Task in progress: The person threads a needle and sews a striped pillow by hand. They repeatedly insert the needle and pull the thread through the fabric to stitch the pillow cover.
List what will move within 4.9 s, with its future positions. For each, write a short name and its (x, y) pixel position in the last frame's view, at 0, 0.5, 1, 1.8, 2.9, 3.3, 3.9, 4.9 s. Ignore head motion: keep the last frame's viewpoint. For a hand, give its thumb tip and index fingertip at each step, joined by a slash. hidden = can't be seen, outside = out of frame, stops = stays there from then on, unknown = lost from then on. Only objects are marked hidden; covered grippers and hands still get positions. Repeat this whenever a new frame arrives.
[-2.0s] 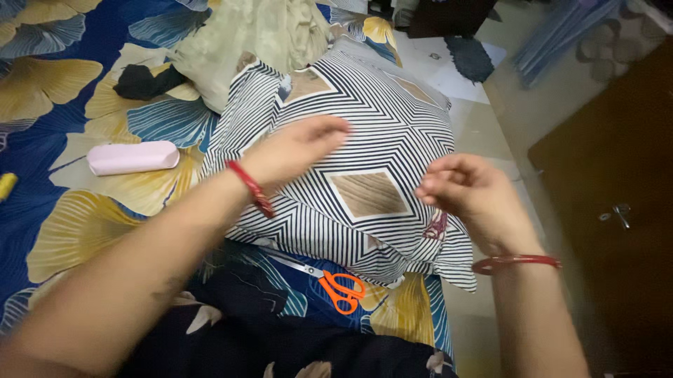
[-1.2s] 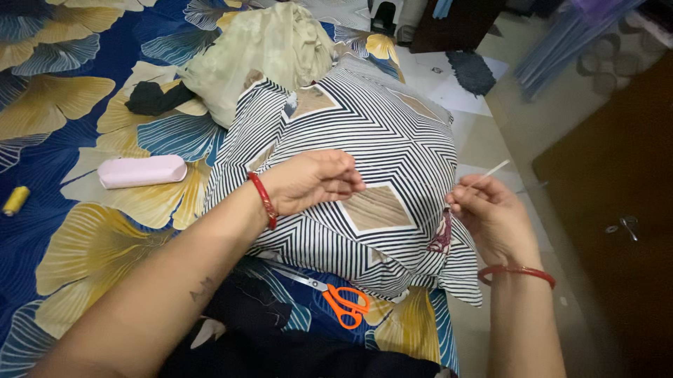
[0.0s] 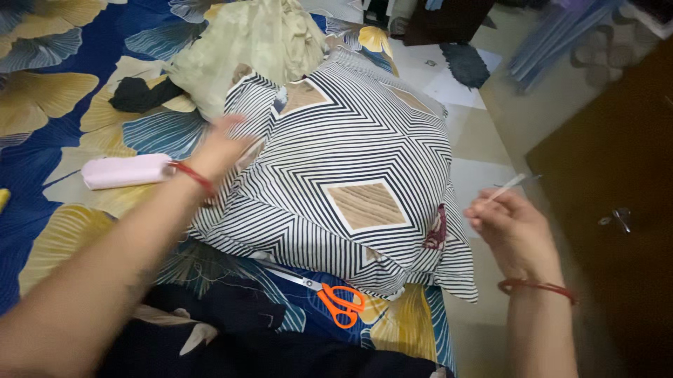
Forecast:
sewing needle: (506, 188) (486, 199) (466, 210) (508, 225) outside (451, 3) (445, 23) hidden
thin pale sewing thread: (402, 198) (399, 217) (411, 221) (398, 213) (336, 131) (308, 94) (329, 120) (330, 137)
left hand: (254, 141)/(242, 120) (387, 226)/(386, 226) (379, 190)/(385, 197) (314, 192)/(316, 198) (272, 208)/(280, 208) (286, 218)/(280, 230) (250, 196)/(246, 191) (251, 179)/(269, 180)
right hand: (480, 208)/(483, 195) (415, 211)/(415, 200) (437, 222)/(440, 215) (484, 227)/(491, 221) (429, 12)/(440, 8) outside (425, 29)/(438, 20) (403, 92)/(409, 89)

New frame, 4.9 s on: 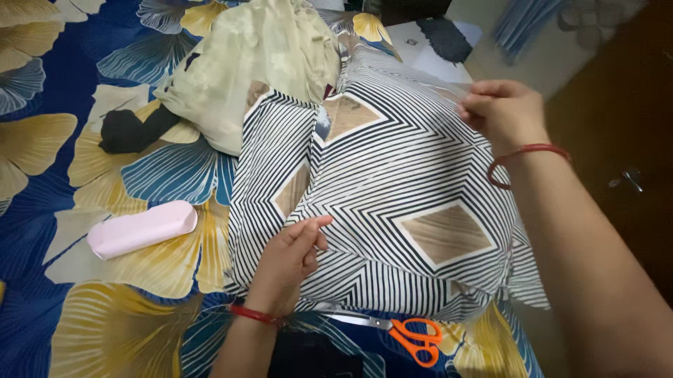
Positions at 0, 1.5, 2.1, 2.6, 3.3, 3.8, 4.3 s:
thin pale sewing thread: (394, 160) (368, 227) (374, 211) (338, 242) (353, 253) (344, 277) (356, 266)
left hand: (315, 224)/(332, 221) (346, 249)/(354, 251) (348, 246)/(354, 253) (336, 234)/(355, 232) (317, 224)/(320, 229) (300, 216)/(309, 224) (343, 239)/(344, 251)
right hand: (470, 96)/(474, 91) (388, 200)/(376, 192) (413, 152)/(403, 137) (344, 248)/(338, 242) (380, 257)/(371, 258) (385, 328)/(379, 329) (376, 303)/(373, 290)

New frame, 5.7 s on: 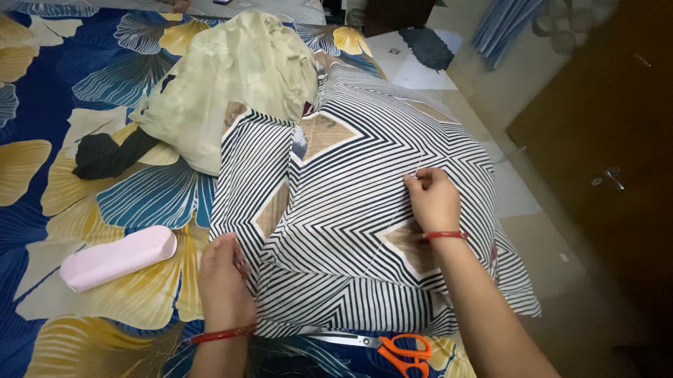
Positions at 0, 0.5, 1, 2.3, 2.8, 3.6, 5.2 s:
sewing needle: (416, 172) (454, 195) (509, 229) (536, 226) (518, 244) (561, 223) hidden
thin pale sewing thread: (321, 210) (320, 228) (476, 260) (503, 254) (494, 250) (494, 230) (433, 230)
left hand: (227, 234)/(234, 235) (215, 245)/(199, 227) (472, 267)/(471, 258) (495, 250)/(490, 259) (486, 243)/(485, 248) (450, 209)/(455, 221) (245, 204)/(244, 210)
right hand: (411, 179)/(422, 177) (446, 217)/(439, 217) (494, 246)/(488, 244) (520, 247)/(511, 239) (516, 252)/(512, 251) (538, 238)/(535, 238) (586, 237)/(586, 238)

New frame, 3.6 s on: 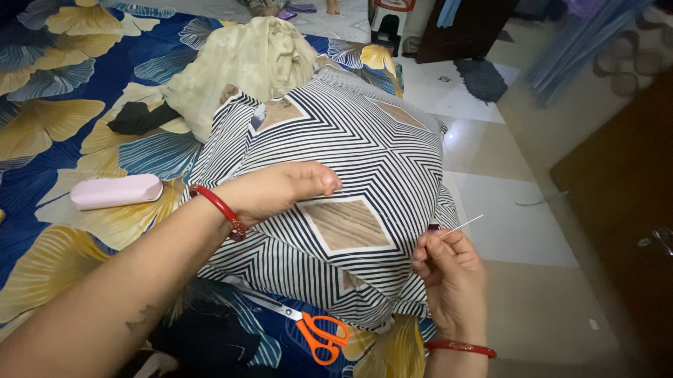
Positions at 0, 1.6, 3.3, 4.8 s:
sewing needle: (461, 226) hidden hidden (486, 122)
thin pale sewing thread: (381, 214) (351, 216) (483, 287) (347, 159)
left hand: (330, 180)/(336, 193) (190, 154)/(194, 162) (176, 237)/(172, 241) (245, 178)/(248, 188)
right hand: (435, 237)/(434, 237) (526, 265)/(527, 267) outside (453, 135)/(457, 132)

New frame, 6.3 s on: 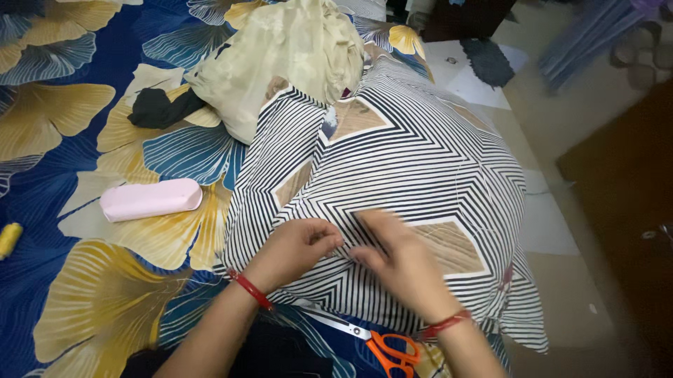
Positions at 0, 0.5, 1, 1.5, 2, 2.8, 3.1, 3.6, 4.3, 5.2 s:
thin pale sewing thread: (349, 249) (345, 243) (365, 240) (365, 235) (342, 263) (350, 249) (337, 243) (359, 226) (351, 256) (348, 258)
left hand: (340, 240)/(339, 243) (328, 247)/(328, 251) (321, 219)/(315, 193) (331, 242)/(335, 245) (342, 252)/(347, 251) (340, 247)/(351, 247) (336, 239)/(341, 236) (336, 231)/(351, 230) (344, 265)/(342, 259) (340, 254)/(332, 251)
right hand: (360, 248)/(367, 216) (371, 238)/(360, 247) (375, 236)/(367, 236) (393, 237)/(389, 234) (330, 279)/(332, 248) (355, 247)/(351, 243) (343, 260)/(337, 246) (365, 243)/(359, 228) (348, 269)/(345, 247) (364, 263)/(361, 254)

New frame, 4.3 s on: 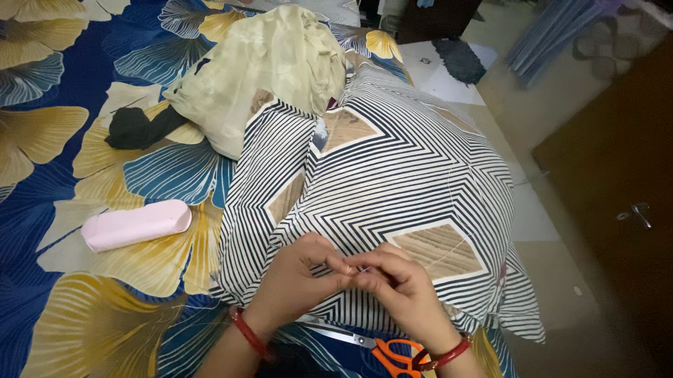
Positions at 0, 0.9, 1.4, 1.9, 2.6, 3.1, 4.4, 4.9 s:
thin pale sewing thread: (357, 269) (354, 271) (372, 257) (360, 265) (361, 261) (372, 268) (355, 263) (355, 254)
left hand: (352, 279)/(349, 273) (346, 268)/(338, 265) (340, 260)/(340, 260) (323, 241)/(324, 226) (355, 260)/(362, 260) (358, 280)/(365, 276) (346, 266)/(350, 257) (347, 252)/(353, 248)
right hand: (356, 282)/(350, 260) (371, 275)/(367, 266) (402, 254)/(402, 251) (376, 271)/(370, 259) (366, 274)/(363, 263) (374, 263)/(375, 254) (367, 268)/(364, 257) (363, 267)/(362, 258)

